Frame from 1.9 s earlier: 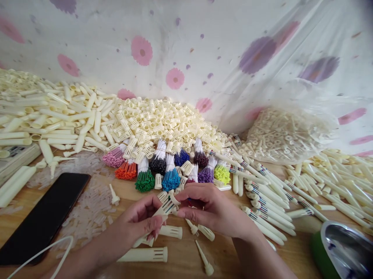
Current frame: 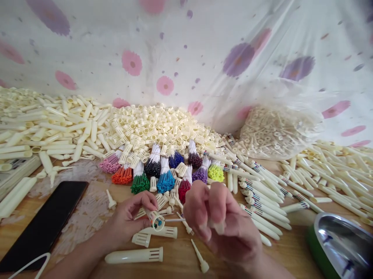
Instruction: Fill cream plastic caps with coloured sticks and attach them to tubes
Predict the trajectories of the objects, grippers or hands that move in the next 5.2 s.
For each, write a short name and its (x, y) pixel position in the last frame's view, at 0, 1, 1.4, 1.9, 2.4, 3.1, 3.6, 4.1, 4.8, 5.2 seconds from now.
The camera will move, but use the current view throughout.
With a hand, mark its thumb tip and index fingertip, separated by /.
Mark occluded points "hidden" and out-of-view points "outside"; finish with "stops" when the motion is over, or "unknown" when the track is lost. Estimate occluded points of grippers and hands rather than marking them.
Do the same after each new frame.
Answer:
cream slotted tube with coloured sticks: (155, 219) (151, 219) (148, 205) (133, 190) (128, 190) (149, 200) (146, 204) (148, 201) (147, 209) (146, 208)
metal tweezers: hidden hidden hidden hidden hidden (191, 193) (185, 190) (184, 191) (173, 196) (170, 204)
left hand: (156, 219)/(152, 216) (161, 222)/(152, 215) (152, 212)/(149, 202) (140, 187)/(137, 182) (136, 183)/(133, 178) (148, 202)/(154, 193) (138, 204)/(146, 199) (142, 200)/(154, 195) (143, 211)/(153, 202) (145, 212)/(149, 202)
right hand: (220, 227)/(226, 230) (169, 220)/(164, 225) (163, 201)/(160, 195) (196, 212)/(199, 220) (210, 201)/(209, 199) (198, 194)/(195, 192) (180, 193)/(184, 195) (181, 191)/(184, 196) (178, 197)/(182, 201) (178, 204)/(179, 207)

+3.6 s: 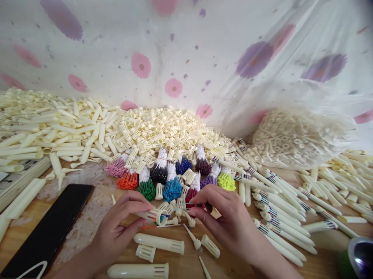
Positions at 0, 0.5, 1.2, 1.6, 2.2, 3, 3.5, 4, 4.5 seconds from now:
cream slotted tube with coloured sticks: (152, 215) (153, 212) (153, 220) (151, 221) (156, 220) (156, 221) (158, 220) (162, 226) (159, 228)
metal tweezers: (195, 205) (193, 205) (182, 210) (179, 220) (183, 219) (184, 221) (184, 220) (184, 225) (184, 223)
left hand: (143, 215)/(152, 210) (147, 210)/(161, 204) (149, 223)/(159, 213) (150, 225)/(155, 214) (153, 225)/(161, 215) (154, 226)/(161, 214) (154, 223)/(164, 214) (155, 224)/(167, 219) (157, 232)/(163, 222)
right hand: (190, 207)/(194, 210) (191, 205)/(194, 210) (188, 212)/(192, 217) (187, 221)/(188, 223) (192, 215)/(201, 230) (192, 220)/(199, 230) (192, 217)/(199, 229) (190, 223)/(192, 228) (191, 225)/(190, 224)

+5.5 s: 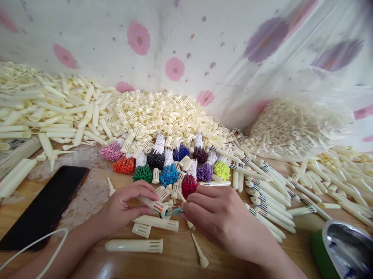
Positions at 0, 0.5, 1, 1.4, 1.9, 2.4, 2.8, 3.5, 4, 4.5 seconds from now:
metal tweezers: (177, 212) (178, 210) (180, 209) (179, 211) (178, 211) (178, 209) (181, 207) (181, 204) stops
left hand: (153, 208)/(159, 201) (153, 207)/(159, 201) (151, 208)/(160, 201) (152, 209)/(158, 201) (153, 208)/(157, 200) (153, 207)/(156, 201) (153, 205)/(163, 197) (154, 206)/(166, 198) (154, 204)/(165, 201) (156, 205)/(166, 202)
right hand: (186, 209)/(195, 224) (186, 212)/(198, 224) (191, 208)/(196, 223) (187, 213)/(197, 225) (187, 212)/(198, 226) (186, 212)/(195, 226) (191, 211)/(199, 225) (189, 205)/(189, 210) (190, 205)/(190, 211) (187, 205)/(186, 205)

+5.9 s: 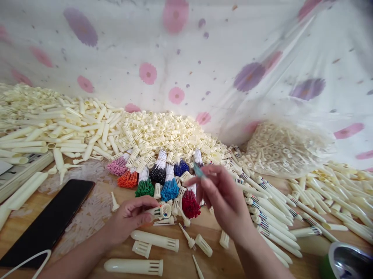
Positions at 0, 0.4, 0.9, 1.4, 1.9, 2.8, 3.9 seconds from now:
cream slotted tube with coloured sticks: (156, 212) (151, 243) (150, 225) (146, 195) (146, 205) (142, 204) (149, 209)
metal tweezers: (199, 173) (193, 190) (195, 231) (202, 218) (203, 221) (207, 227) (207, 227)
left hand: (156, 216)/(158, 206) (150, 251)/(156, 235) (149, 226)/(148, 218) (153, 200)/(145, 192) (154, 197)/(148, 193) (150, 194)/(146, 191) (154, 197)/(153, 195)
right hand: (202, 176)/(199, 174) (189, 190)/(188, 182) (199, 234)/(202, 237) (204, 219)/(204, 217) (180, 221)/(180, 227) outside (193, 257)/(187, 243)

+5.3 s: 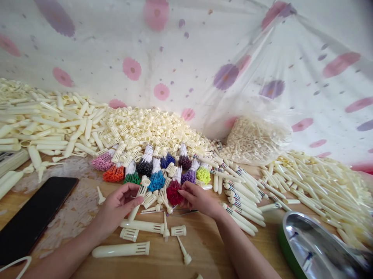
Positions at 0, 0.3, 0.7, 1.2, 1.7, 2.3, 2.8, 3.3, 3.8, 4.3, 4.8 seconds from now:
cream slotted tube with coloured sticks: (138, 203) (143, 204) (163, 210) (133, 186) (126, 180) (146, 195) (149, 197) (150, 199) (152, 201) (150, 195) (146, 196)
white stick with dark red tip: hidden hidden (180, 194) (151, 192) (150, 182) (176, 178) (176, 187) (174, 190) (166, 195) (165, 187) hidden
left hand: (146, 197)/(141, 191) (149, 200)/(144, 195) (170, 199)/(167, 200) (149, 178)/(147, 182) (144, 172)/(140, 180) (152, 196)/(151, 196) (150, 201)/(155, 195) (152, 202)/(156, 196) (153, 205)/(158, 198) (153, 198)/(156, 194) (152, 199)/(153, 196)
right hand: (179, 190)/(183, 197) (180, 186)/(182, 194) (179, 197)/(180, 204) (160, 204)/(159, 213) (166, 185)/(161, 186) (197, 170)/(197, 172) (190, 181)/(190, 184) (186, 187)/(184, 189) (173, 194)/(168, 195) (166, 188)/(164, 189) (159, 197)/(157, 194)

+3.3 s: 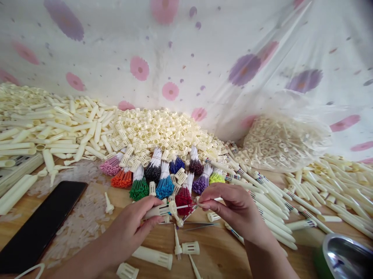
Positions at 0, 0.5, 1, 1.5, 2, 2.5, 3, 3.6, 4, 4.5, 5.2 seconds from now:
cream slotted tube with coloured sticks: (159, 211) (160, 214) (158, 207) (154, 209) (158, 214) (154, 210) (154, 214) (157, 220) (157, 216) (157, 216) (160, 222)
white stick with dark red tip: (186, 206) (177, 211) (175, 201) hidden hidden hidden hidden hidden hidden hidden hidden
left hand: (161, 216)/(165, 208) (162, 219)/(168, 211) (161, 211)/(165, 205) (160, 211)/(162, 208) (158, 216)/(158, 212) (155, 213)/(155, 210) (155, 212)/(154, 213) (161, 217)/(157, 217) (160, 220)/(157, 214) (168, 220)/(160, 215) (172, 230)/(163, 222)
right hand: (201, 203)/(198, 206) (185, 211)/(179, 212) (177, 203)/(174, 203) (169, 214)/(166, 209) (168, 231)/(163, 219) (166, 231)/(159, 220) (166, 225)/(165, 231) (169, 231)/(163, 241) (172, 225)/(166, 226) (170, 216)/(172, 227) (177, 222)/(171, 232)

